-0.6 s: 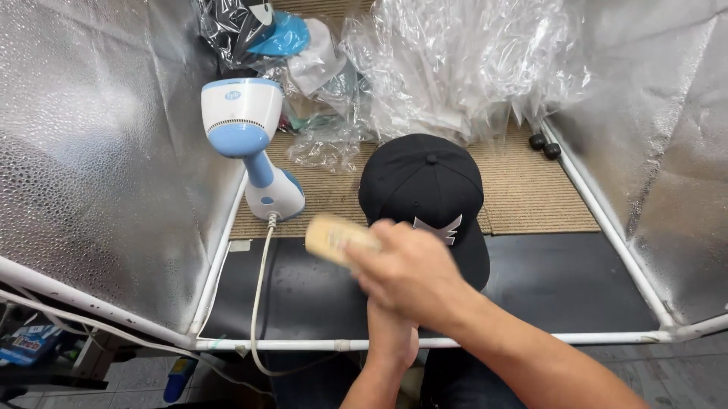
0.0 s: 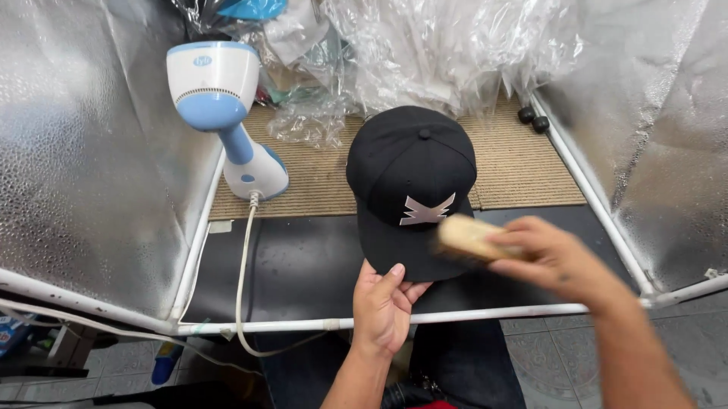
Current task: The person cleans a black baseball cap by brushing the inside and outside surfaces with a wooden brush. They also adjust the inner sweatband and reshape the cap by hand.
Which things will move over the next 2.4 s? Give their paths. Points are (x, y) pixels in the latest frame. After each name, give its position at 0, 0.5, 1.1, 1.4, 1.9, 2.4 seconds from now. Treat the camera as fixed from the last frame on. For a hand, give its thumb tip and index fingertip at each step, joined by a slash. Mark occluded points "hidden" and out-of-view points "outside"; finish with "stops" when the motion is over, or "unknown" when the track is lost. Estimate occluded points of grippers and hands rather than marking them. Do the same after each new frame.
black baseball cap: (413, 191) (413, 199) (416, 199) (416, 202) (416, 195) (431, 159)
wooden brush: (478, 241) (505, 219) (513, 189) (516, 177) (521, 158) hidden
left hand: (402, 268)/(394, 242) (390, 265)/(389, 245) (391, 262)/(385, 241) (394, 263)/(357, 233) (353, 175)/(332, 158) (398, 201)/(351, 183)
right hand: (500, 267)/(490, 241) (514, 246)/(514, 216) (466, 131)/(464, 137) (532, 162)/(523, 175) (477, 155)/(467, 166) (440, 88)/(426, 104)

